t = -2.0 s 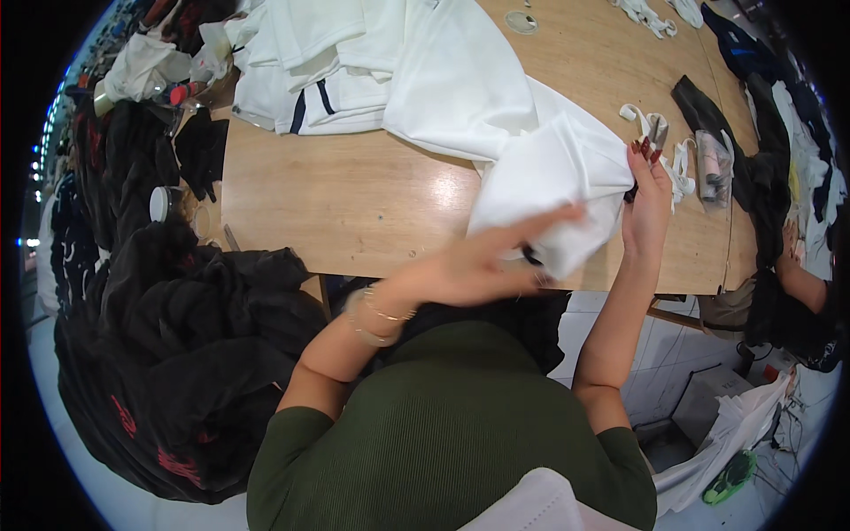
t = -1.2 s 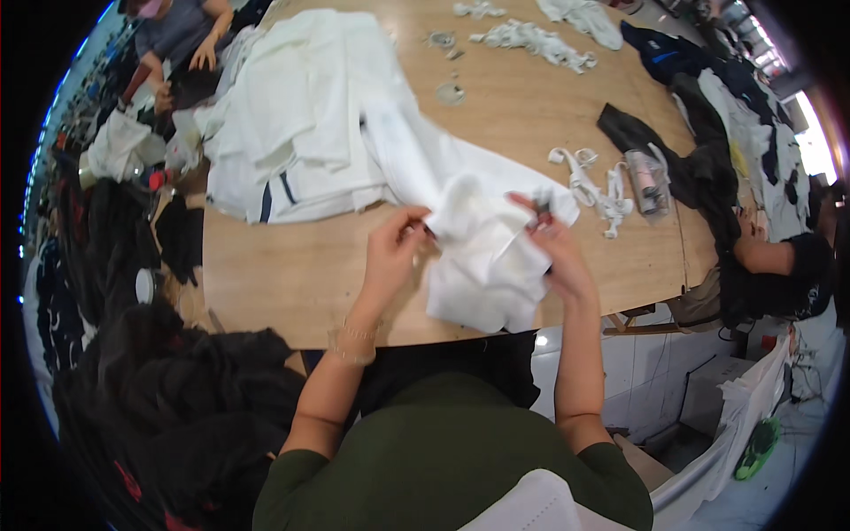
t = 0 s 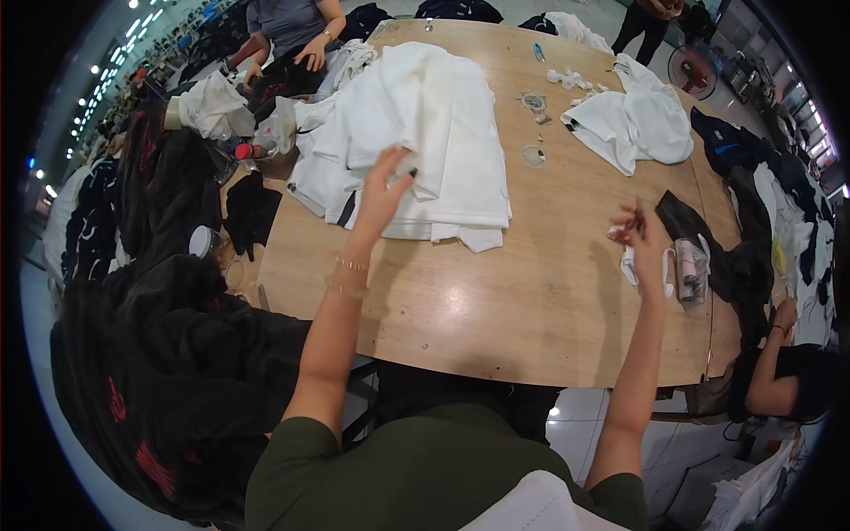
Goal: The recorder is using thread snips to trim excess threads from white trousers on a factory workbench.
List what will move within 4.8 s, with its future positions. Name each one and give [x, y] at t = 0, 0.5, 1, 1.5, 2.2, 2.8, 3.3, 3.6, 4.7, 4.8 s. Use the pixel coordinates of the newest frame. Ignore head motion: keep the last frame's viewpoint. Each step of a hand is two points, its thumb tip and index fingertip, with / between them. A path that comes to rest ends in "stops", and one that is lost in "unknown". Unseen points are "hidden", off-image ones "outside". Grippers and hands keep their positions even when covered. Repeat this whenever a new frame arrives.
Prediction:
white trousers: [405, 117] [428, 314] [427, 327] [488, 321] [513, 319] [496, 327] [504, 321] [505, 319] [496, 321] [496, 321]
red-handled thread snips: [639, 219] [584, 247] [527, 254] [608, 238] [571, 260] [549, 272] [550, 259] [575, 278] [602, 282] [625, 278]
left hand: [407, 181]/[407, 158] [451, 325]/[452, 317] [449, 294]/[437, 281] [452, 300]/[458, 280] [355, 296]/[347, 290] [490, 302]/[486, 279] [505, 300]/[511, 290] [507, 301]/[514, 286] [495, 309]/[500, 298] [496, 308]/[501, 297]
right hand: [629, 223]/[623, 206] [574, 255]/[563, 243] [517, 260]/[509, 262] [599, 258]/[586, 265] [675, 241]/[667, 239] [542, 276]/[534, 276] [543, 267]/[533, 268] [574, 286]/[576, 277] [573, 282]/[569, 277] [603, 279]/[599, 275]

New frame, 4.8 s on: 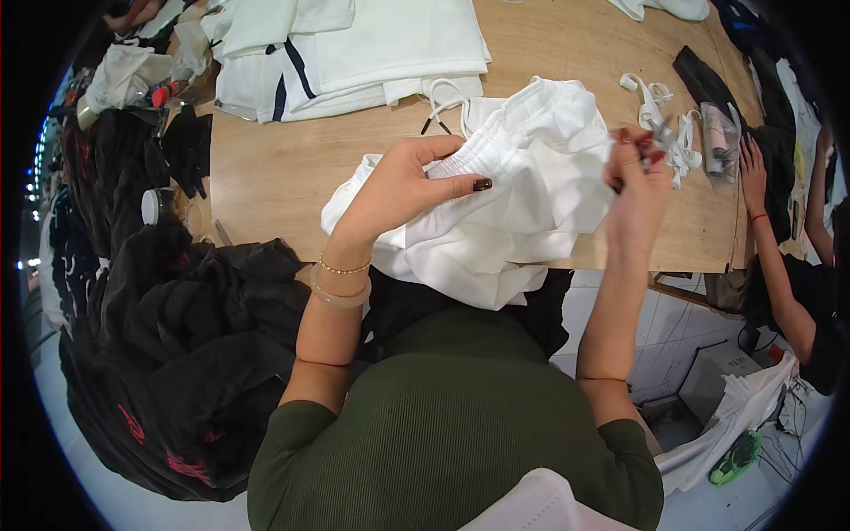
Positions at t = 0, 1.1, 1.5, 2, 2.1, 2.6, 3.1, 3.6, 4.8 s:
red-handled thread snips: [655, 141] [551, 152] [551, 150] [548, 151] [549, 152] [571, 119] [520, 146] [513, 167] [569, 132]
left hand: [480, 183]/[486, 165] [491, 157]/[497, 148] [491, 157]/[499, 148] [488, 156]/[493, 144] [492, 146]/[491, 130] [482, 156]/[480, 131] [488, 161]/[479, 133] [483, 158]/[475, 130] [483, 171]/[487, 137]
right hand: [626, 138]/[618, 132] [544, 167]/[560, 140] [542, 166]/[556, 139] [537, 164]/[551, 139] [536, 163]/[549, 138] [562, 131]/[576, 105] [516, 149]/[517, 141] [513, 169]/[509, 133] [543, 145]/[541, 141]

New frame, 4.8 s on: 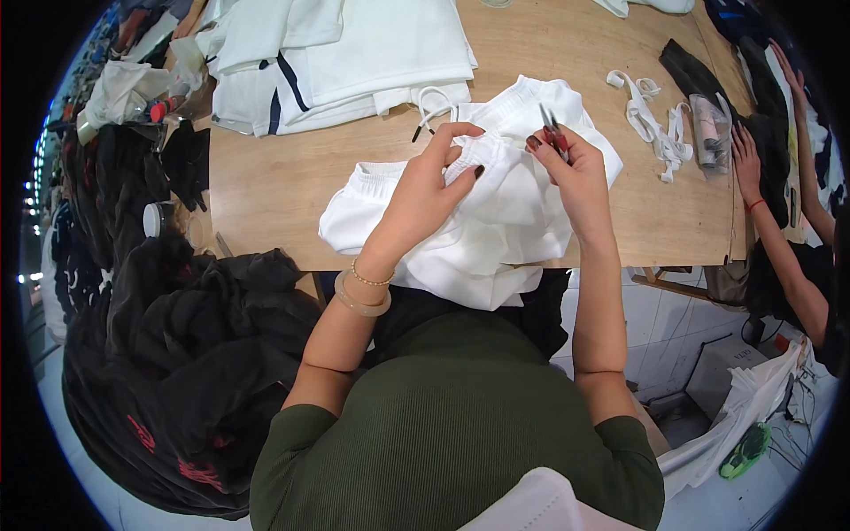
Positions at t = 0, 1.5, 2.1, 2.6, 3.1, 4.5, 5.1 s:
red-handled thread snips: [554, 133] [529, 154] [529, 122] [545, 159] [520, 155] [549, 118] [550, 131]
left hand: [471, 176]/[474, 142] [474, 145]/[473, 142] [483, 156]/[485, 156] [481, 128]/[479, 127] unknown
right hand: [529, 147]/[527, 143] [511, 160]/[500, 140] [511, 147]/[503, 148] [543, 164]/[557, 159] [513, 162]/[533, 155] [516, 119]/[508, 108] [514, 133]/[513, 118]

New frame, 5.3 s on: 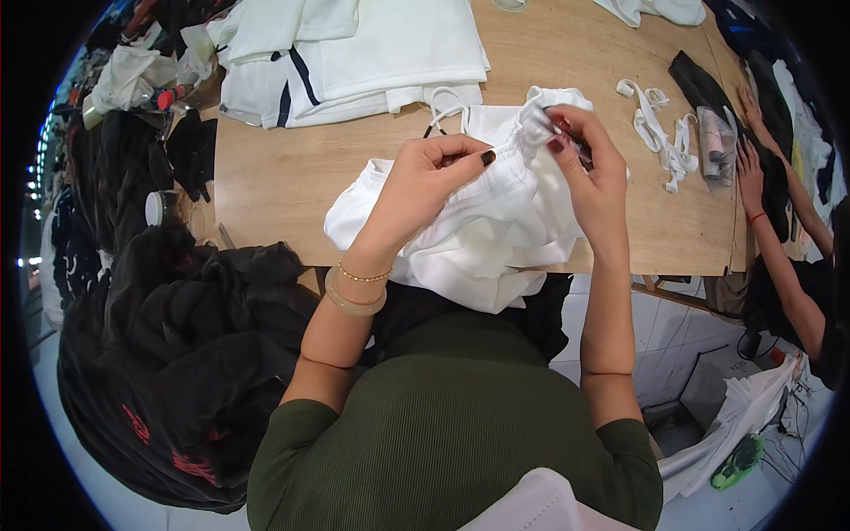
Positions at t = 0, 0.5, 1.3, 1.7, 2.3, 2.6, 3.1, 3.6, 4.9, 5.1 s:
red-handled thread snips: [558, 131] [539, 156] [573, 147] [678, 123] [562, 111] [550, 153] [547, 156] [557, 150] [533, 110] [527, 106]
left hand: [480, 165]/[491, 159] [483, 163]/[493, 159] [492, 157]/[492, 152] [491, 165]/[495, 152] [496, 168]/[488, 137] [492, 165]/[485, 132] [490, 164]/[488, 129] [491, 164]/[492, 134] [454, 138]/[456, 133] [467, 144]/[464, 140]
right hand: [543, 141]/[549, 119] [539, 173]/[549, 139] [541, 160]/[537, 158] [642, 122]/[636, 108] [538, 139]/[536, 128] [546, 169]/[559, 144] [545, 174]/[561, 148] [549, 151]/[550, 137] [508, 123]/[504, 122] [501, 122]/[496, 117]

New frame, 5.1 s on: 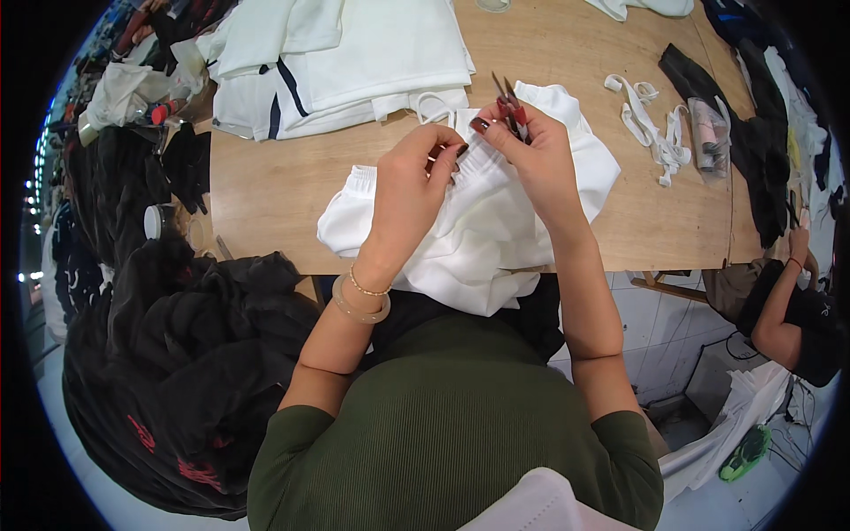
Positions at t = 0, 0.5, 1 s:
red-handled thread snips: [510, 108] [497, 93] [517, 137]
left hand: [452, 149]/[449, 144] [461, 143]/[466, 138] [448, 123]/[452, 122]
right hand: [485, 125]/[480, 121] [479, 110]/[473, 107] [523, 148]/[526, 132]

